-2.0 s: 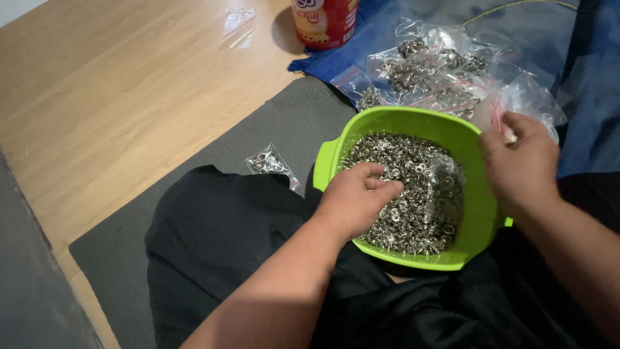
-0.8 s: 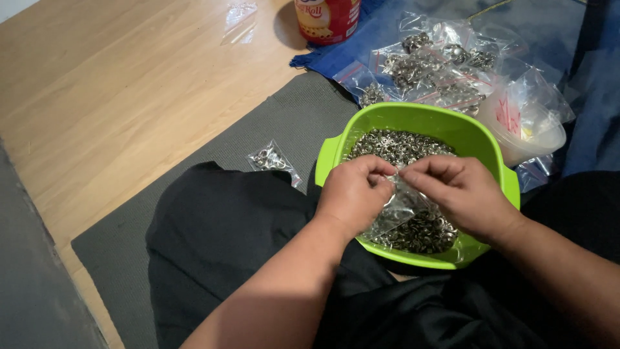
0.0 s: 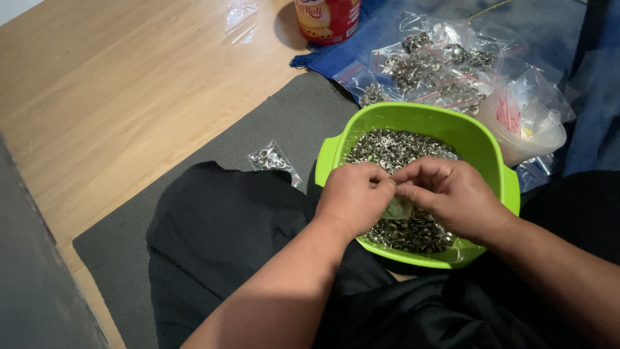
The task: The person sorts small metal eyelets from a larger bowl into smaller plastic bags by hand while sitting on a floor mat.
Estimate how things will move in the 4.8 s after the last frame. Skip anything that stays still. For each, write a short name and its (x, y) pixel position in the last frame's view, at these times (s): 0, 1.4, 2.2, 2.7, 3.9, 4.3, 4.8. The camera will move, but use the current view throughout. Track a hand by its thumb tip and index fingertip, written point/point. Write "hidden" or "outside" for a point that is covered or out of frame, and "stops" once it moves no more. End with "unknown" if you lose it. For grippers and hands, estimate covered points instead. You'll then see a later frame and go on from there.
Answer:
small clear zip bag: (397, 202) (395, 197) (401, 184) (396, 192) (398, 190) (391, 197) (396, 194)
left hand: (390, 187)/(391, 187) (381, 193)/(387, 187) (380, 190)/(393, 183) (385, 203)/(388, 199) (385, 212)/(396, 159) (376, 194)/(376, 198) (390, 203)/(394, 159)
right hand: (402, 196)/(395, 182) (400, 200)/(400, 196) (410, 202)/(423, 197) (399, 203)/(412, 205) (415, 202)/(402, 190) (411, 223)/(396, 207) (403, 200)/(393, 190)

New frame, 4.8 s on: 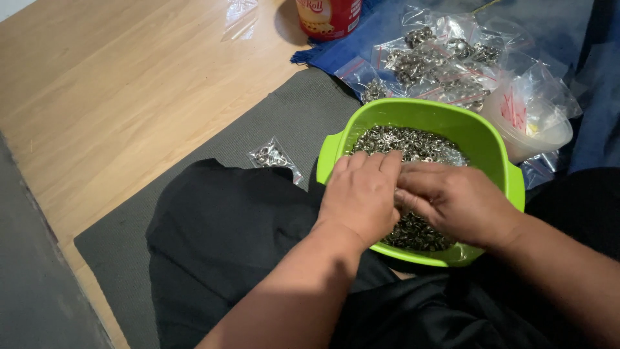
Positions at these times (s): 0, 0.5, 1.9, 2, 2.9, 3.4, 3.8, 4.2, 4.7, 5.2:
small clear zip bag: (397, 192) (395, 193) (388, 176) (388, 177) (388, 187) (390, 178) (384, 165) (384, 168) stops
left hand: (391, 201)/(395, 157) (397, 196)/(392, 184) (395, 187)/(385, 168) (394, 188)/(384, 170) (389, 197)/(382, 187) (391, 191)/(389, 181) (388, 172)/(380, 161) (386, 179)/(378, 166) stops
right hand: (404, 198)/(394, 187) (399, 201)/(388, 188) (409, 194)/(412, 193) (408, 192)/(413, 191) (399, 186)/(390, 183) (389, 189)/(387, 181) (393, 202)/(382, 194) (403, 207)/(406, 200) (403, 200)/(399, 200) (416, 181)/(406, 172)

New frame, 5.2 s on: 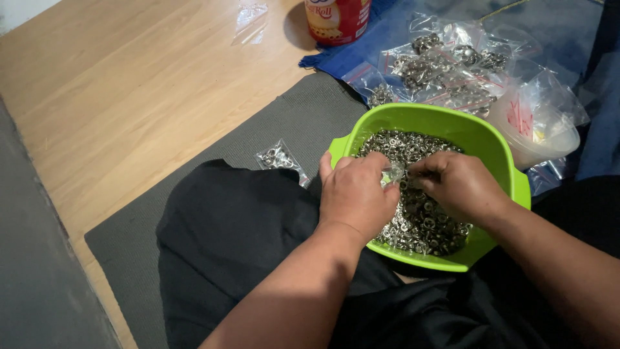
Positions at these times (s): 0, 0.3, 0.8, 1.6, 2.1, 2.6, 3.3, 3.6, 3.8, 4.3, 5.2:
right hand: (422, 185)/(413, 176) (422, 185)/(412, 174) (430, 181)/(416, 175) (416, 178)/(409, 174) (430, 170)/(431, 163) (425, 162)/(426, 160) (420, 157)/(418, 148) (410, 182)/(391, 173) (410, 195)/(401, 192) (428, 170)/(418, 163) (432, 155)/(424, 150)

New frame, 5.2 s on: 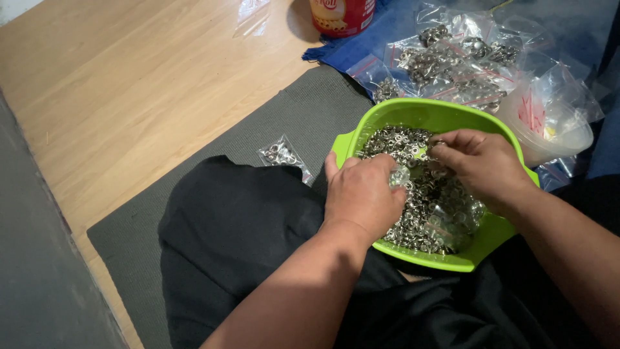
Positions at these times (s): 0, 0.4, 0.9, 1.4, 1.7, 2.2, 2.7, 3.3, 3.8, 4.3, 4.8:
right hand: (437, 153)/(430, 148) (437, 157)/(426, 151) (436, 159)/(434, 155) (447, 161)/(438, 152) (428, 156)/(423, 148) (413, 180)/(400, 171) (439, 158)/(428, 140) (420, 184)/(408, 178) (431, 171)/(428, 163) (426, 182)/(416, 175) (428, 184)/(423, 173)

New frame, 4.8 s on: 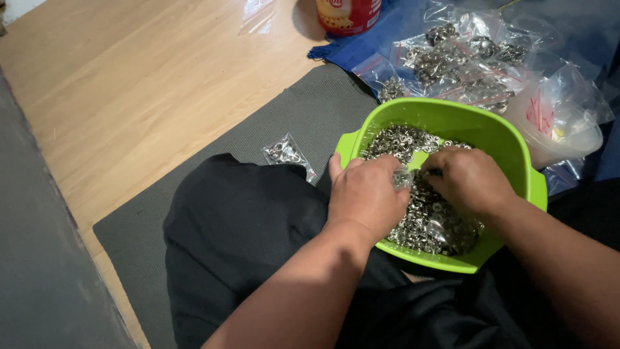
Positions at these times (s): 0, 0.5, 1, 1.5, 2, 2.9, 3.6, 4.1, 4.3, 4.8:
clear zip bag with red seal: (449, 228) (449, 228) (449, 228) (449, 228) (434, 196) (414, 146) stops
right hand: (432, 183)/(427, 172) (439, 160)/(436, 152) (462, 155)/(454, 146) (457, 171)/(450, 156) (457, 183)/(451, 173) (438, 196)/(432, 189) (464, 176)/(451, 169) (457, 181)/(450, 177) (456, 189)/(448, 181) (441, 192)/(431, 175)

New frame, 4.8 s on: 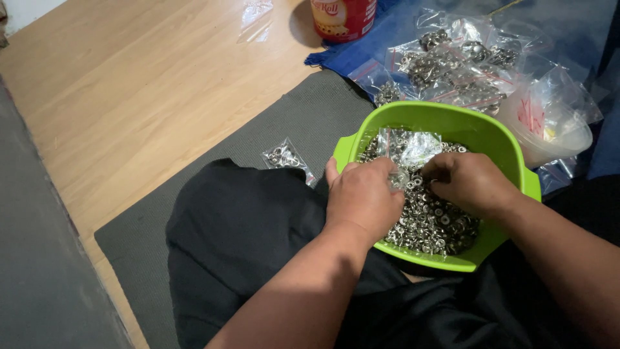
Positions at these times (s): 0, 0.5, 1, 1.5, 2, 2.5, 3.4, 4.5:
right hand: (438, 193)/(427, 176) (444, 205)/(434, 190) (450, 174)/(446, 163) (445, 171)/(446, 167) (423, 178)/(405, 169) (439, 230)/(431, 205) (443, 198)/(435, 191) (424, 181)/(425, 171)

